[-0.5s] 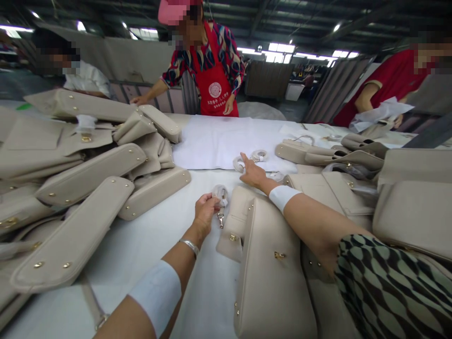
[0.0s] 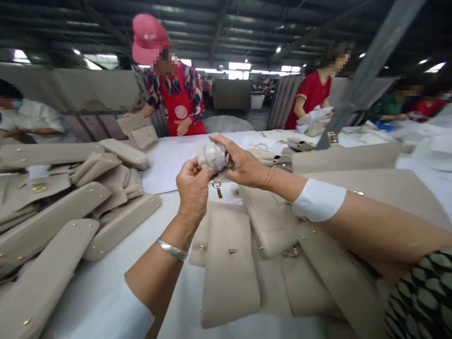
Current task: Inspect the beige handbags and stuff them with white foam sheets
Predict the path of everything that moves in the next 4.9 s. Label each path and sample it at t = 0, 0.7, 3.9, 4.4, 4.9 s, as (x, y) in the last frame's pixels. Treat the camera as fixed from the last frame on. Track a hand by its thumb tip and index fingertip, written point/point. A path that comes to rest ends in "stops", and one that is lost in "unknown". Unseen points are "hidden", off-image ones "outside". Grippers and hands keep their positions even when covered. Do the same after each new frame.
coiled strap in white wrap with gold clasp: (208, 157) outside hidden hidden hidden
coiled strap in white wrap with gold clasp: (220, 155) outside hidden hidden hidden
coiled strap in white wrap with gold clasp: (231, 186) (231, 186) (231, 186) (231, 186) (249, 199)
left hand: (215, 168)/(207, 158) outside unknown
right hand: (231, 171)/(212, 138) outside (446, 178)/(441, 173) (227, 192)/(224, 190) (259, 196)/(257, 192)

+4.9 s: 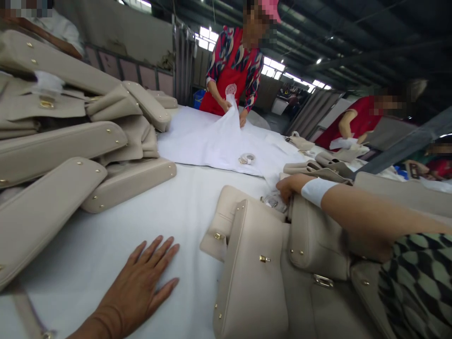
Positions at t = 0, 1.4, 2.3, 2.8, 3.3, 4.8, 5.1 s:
coiled strap in white wrap with gold clasp: (274, 201) (219, 176) (219, 176) (219, 176) hidden hidden hidden
left hand: (175, 279)/(180, 246) (173, 270)/(177, 243) outside/(106, 324) unknown
right hand: (287, 201)/(286, 195) outside/(330, 326) unknown

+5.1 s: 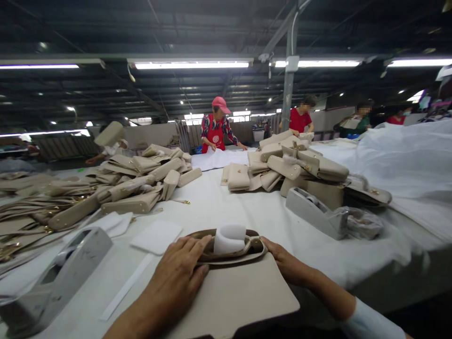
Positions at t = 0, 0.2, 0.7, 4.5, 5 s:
beige flap handbag with top handle: (230, 275) (229, 270) (227, 278) (238, 289) (232, 288)
folded white foam sheet: (230, 239) (231, 234) (218, 242) (217, 258) (202, 255)
left hand: (205, 259)/(212, 238) (208, 253)/(209, 255) (209, 262)/(217, 259) (204, 245)/(203, 250) (188, 265)/(200, 258)
right hand: (258, 261)/(250, 247) (271, 227)/(265, 215) (208, 242)/(222, 237) (232, 259)/(224, 265) (209, 265)/(213, 263)

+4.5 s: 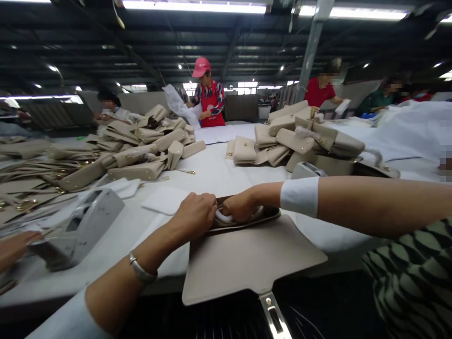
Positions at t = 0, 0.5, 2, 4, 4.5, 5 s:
beige flap handbag with top handle: (244, 243) (240, 241) (238, 244) hidden hidden (241, 217)
folded white foam sheet: (226, 218) (213, 213) (218, 212) hidden hidden (254, 199)
left hand: (213, 205)/(212, 210) (200, 221)/(210, 216) (211, 216)/(214, 213) unknown
right hand: (240, 219)/(232, 223) (220, 221)/(224, 220) (224, 211)/(220, 208) unknown

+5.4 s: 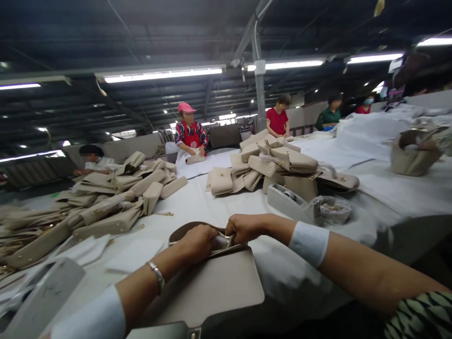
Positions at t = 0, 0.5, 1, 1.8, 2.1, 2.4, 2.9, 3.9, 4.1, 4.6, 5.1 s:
beige flap handbag with top handle: (210, 270) (209, 266) (203, 275) (196, 273) (194, 268) (192, 269) (197, 273) (202, 289) (204, 289) (212, 272) (212, 265)
folded white foam sheet: (220, 242) (205, 242) (198, 245) hidden hidden hidden hidden hidden hidden (218, 241) (220, 237)
left hand: (212, 243)/(209, 248) (191, 234)/(194, 225) (178, 256)/(175, 245) (161, 253)/(170, 253) (157, 256)/(168, 250) (160, 258)/(166, 246) (164, 257)/(166, 262) (162, 266)/(161, 272) (164, 266)/(161, 274) (188, 253)/(188, 255) (195, 256)/(193, 257)
right hand: (238, 242)/(235, 243) (229, 238)/(234, 236) (216, 232)/(212, 232) (178, 263)/(177, 265) (173, 258)/(165, 248) (165, 256)/(157, 251) (167, 248)/(174, 243) (204, 252)/(195, 251) (210, 252)/(203, 250) (233, 233)/(226, 231) (224, 238)/(221, 232)

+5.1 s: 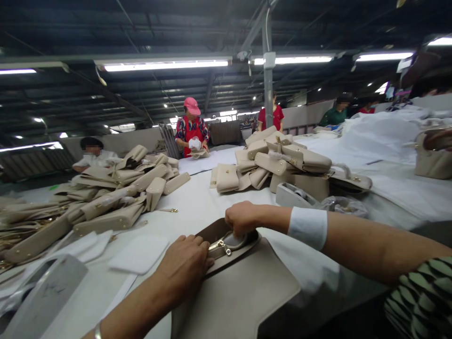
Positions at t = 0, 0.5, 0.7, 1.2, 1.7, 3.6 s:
left hand: (208, 260)/(206, 260) (209, 247)/(209, 255) (213, 252)/(214, 255) (213, 244)/(213, 247) (213, 251)/(211, 241) (218, 245)/(213, 248)
right hand: (239, 241)/(235, 234) (239, 238)/(235, 235) (240, 244)/(236, 238) (235, 239)/(228, 230) (232, 233)/(231, 229) (222, 238)/(233, 228)

